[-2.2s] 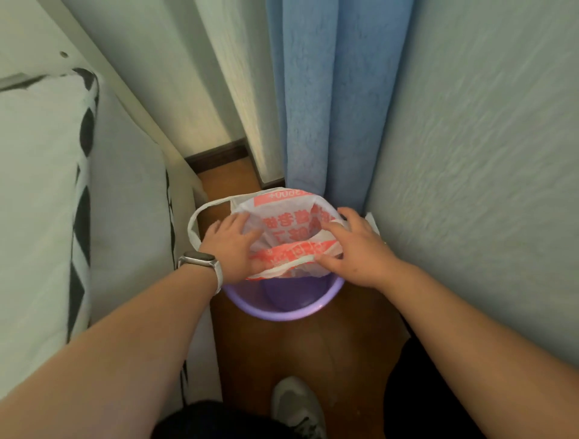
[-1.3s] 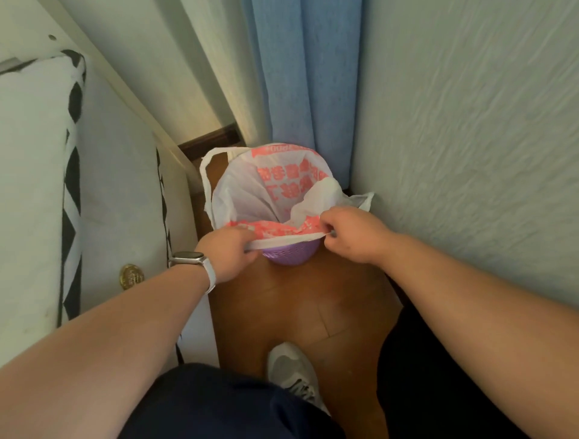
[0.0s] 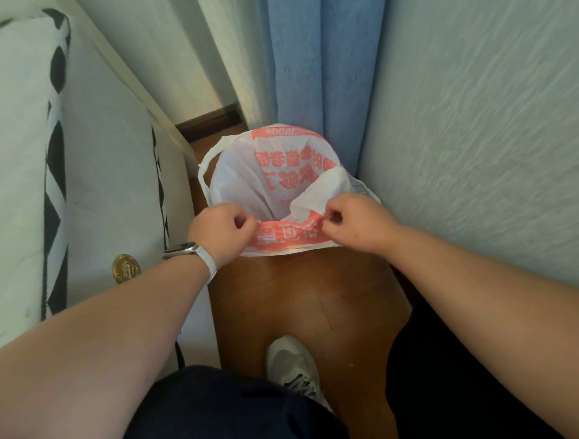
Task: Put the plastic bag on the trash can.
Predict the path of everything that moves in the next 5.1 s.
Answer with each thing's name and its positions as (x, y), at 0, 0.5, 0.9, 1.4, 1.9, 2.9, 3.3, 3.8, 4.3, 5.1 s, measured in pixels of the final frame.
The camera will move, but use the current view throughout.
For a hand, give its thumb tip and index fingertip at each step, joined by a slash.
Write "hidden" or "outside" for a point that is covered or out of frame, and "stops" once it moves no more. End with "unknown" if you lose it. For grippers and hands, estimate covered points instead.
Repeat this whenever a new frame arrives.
white plastic bag with red print: (279, 188) (277, 187) (278, 188) (273, 177) (265, 175) (282, 147) (291, 144) (287, 118) (297, 119) (293, 104)
purple perforated trash can: (280, 201) (277, 199) (279, 199) (273, 191) (270, 193) (273, 237) (286, 230) (287, 228) (281, 219) (284, 224)
left hand: (252, 214)/(244, 231) (234, 198)/(220, 171) (235, 200)/(221, 178) (323, 213)/(316, 195) (291, 208)/(291, 198) (252, 116)/(262, 121) (287, 138)/(270, 125) (260, 99)/(243, 123) (278, 107)/(245, 135) (276, 103)/(233, 128)
right hand: (323, 222)/(330, 226) (315, 200)/(332, 164) (312, 195)/(332, 168) (316, 219)/(324, 171) (309, 205)/(308, 175) (294, 126)/(309, 93) (299, 121)/(303, 110) (291, 118)/(305, 93) (295, 115)/(309, 110) (307, 105)/(315, 103)

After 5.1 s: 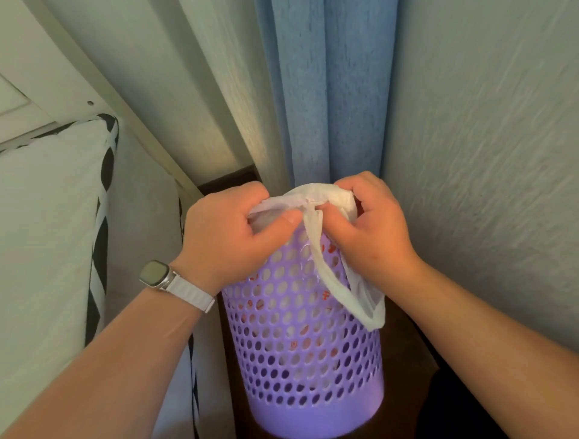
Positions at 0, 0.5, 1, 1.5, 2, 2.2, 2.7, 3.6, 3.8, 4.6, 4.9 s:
white plastic bag with red print: (309, 203) (304, 200) (304, 182) (302, 174) (296, 190) (302, 187) (301, 194) (290, 195) (305, 188) (277, 190) (272, 189)
purple perforated trash can: (304, 319) (301, 305) (324, 297) (291, 292) (297, 279) (311, 287) (294, 280) (301, 286) (309, 285) (284, 281) (276, 277)
left hand: (294, 208)/(255, 225) (289, 196)/(235, 223) (278, 182)/(235, 218) (290, 175)/(264, 159) (255, 174)/(239, 182) (264, 174)/(252, 176) (281, 178)/(273, 162) (260, 176)/(252, 179) (287, 183)/(284, 152) (250, 182)/(249, 190) (242, 180)/(242, 187)
right hand: (322, 201)/(329, 198) (320, 199)/(321, 180) (328, 178)/(350, 158) (315, 171)/(347, 176) (328, 175)/(349, 158) (339, 166)/(357, 161) (317, 175)/(343, 169) (333, 174)/(343, 181) (328, 176)/(342, 178) (337, 185)/(336, 182) (338, 184)/(343, 186)

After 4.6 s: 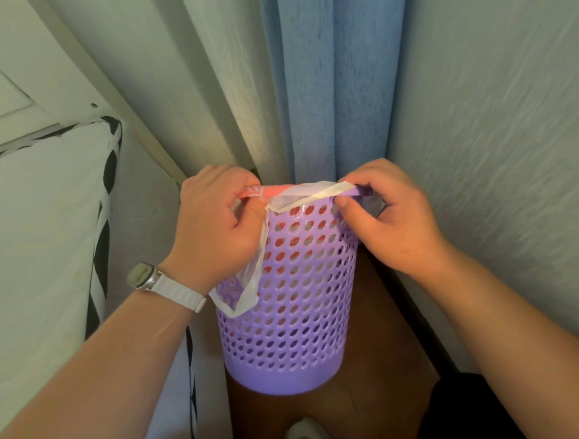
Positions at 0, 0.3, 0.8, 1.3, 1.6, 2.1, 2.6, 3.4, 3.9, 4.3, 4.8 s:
white plastic bag with red print: (282, 196) (277, 195) (281, 199) (296, 199) (298, 193) (303, 196) (312, 194) (303, 195) (312, 188) (312, 195) (306, 191)
purple perforated trash can: (288, 288) (280, 284) (273, 286) (280, 286) (284, 285) (294, 289) (310, 296) (306, 296) (316, 281) (312, 292) (304, 283)
left hand: (255, 188)/(254, 196) (247, 186)/(247, 193) (252, 190)/(250, 196) (260, 192)/(261, 198) (293, 196)/(256, 200) (287, 196)/(249, 209) (291, 191)/(267, 203) (278, 190)/(268, 198) (275, 188)/(266, 183) (300, 190)/(291, 194) (266, 181)/(256, 195)
right hand: (342, 193)/(341, 189) (343, 192)/(348, 193) (341, 201)/(342, 208) (314, 228)/(311, 230) (308, 230)/(306, 197) (321, 204)/(342, 167) (332, 189)/(354, 185) (321, 191)/(341, 182) (353, 173)/(374, 161) (326, 189)/(346, 178) (344, 181)/(353, 166)

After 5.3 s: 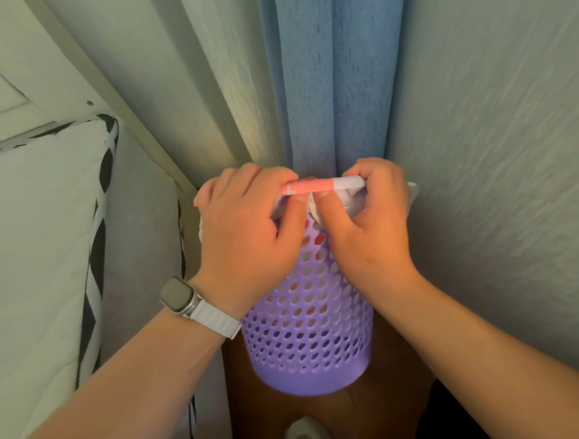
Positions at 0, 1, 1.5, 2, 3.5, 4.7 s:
white plastic bag with red print: (315, 192) (317, 200) (307, 213) (307, 213) (304, 214) (303, 218)
left hand: (298, 189)/(296, 184) (304, 198)/(305, 177) (271, 190)/(272, 192) (276, 191)/(278, 193) (285, 198)/(286, 198) (285, 196)/(288, 195)
right hand: (323, 186)/(343, 181) (324, 192)/(338, 181) (338, 187)/(346, 155) (339, 189)/(350, 180) (315, 200)/(327, 181) (320, 201)/(330, 185)

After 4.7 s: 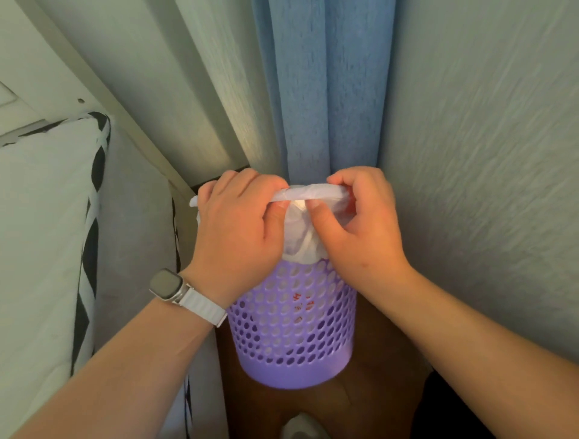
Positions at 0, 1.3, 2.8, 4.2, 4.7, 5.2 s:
white plastic bag with red print: (299, 215) (304, 207) (318, 187) (307, 199) stops
purple perforated trash can: (291, 291) (297, 289) (315, 284) (303, 291) (312, 283) (302, 295)
left hand: (280, 194)/(284, 193) (288, 188)/(272, 195) (300, 192)/(292, 165) (283, 198)/(284, 194) (273, 198)/(278, 194) (299, 197)/(291, 193)
right hand: (316, 199)/(326, 183) (331, 194)/(338, 168) (338, 181)/(354, 168) (316, 199)/(329, 183) (338, 194)/(346, 179) (319, 198)/(329, 192)

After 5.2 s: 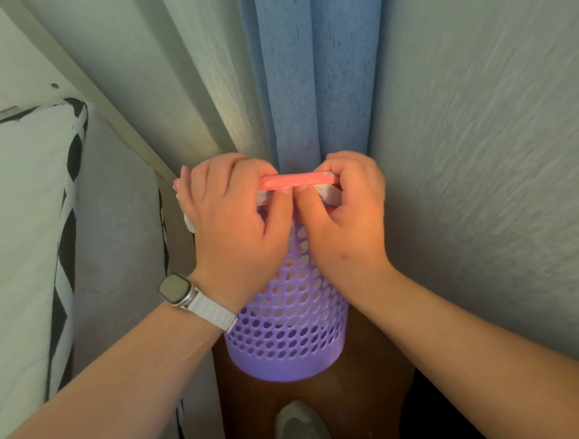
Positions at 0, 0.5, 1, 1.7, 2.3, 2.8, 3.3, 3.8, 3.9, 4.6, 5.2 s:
white plastic bag with red print: (297, 184) (293, 177) (301, 182) (307, 173) (301, 179) (306, 181) (293, 187) (300, 191) (301, 191) (295, 189) (313, 175)
purple perforated trash can: (288, 282) (288, 265) (289, 279) (300, 274) (292, 280) (297, 274) (291, 277) (294, 273) (295, 275) (286, 275) (294, 283)
left hand: (283, 182)/(275, 178) (254, 179)/(251, 178) (276, 180)/(278, 178) (264, 178)/(266, 172) (264, 178)/(272, 176) (263, 180)/(272, 177) (268, 180)/(267, 181) (262, 176)/(265, 183) (268, 178)/(270, 176) (278, 176)/(259, 185) (288, 177)/(294, 157)
right hand: (305, 182)/(314, 177) (319, 176)/(327, 164) (304, 181)/(321, 178) (324, 174)/(340, 162) (302, 180)/(323, 156) (323, 174)/(336, 157) (304, 182)/(316, 166) (323, 176)/(334, 159) (324, 175)/(338, 159) (311, 182)/(323, 158) (307, 173)/(330, 169)

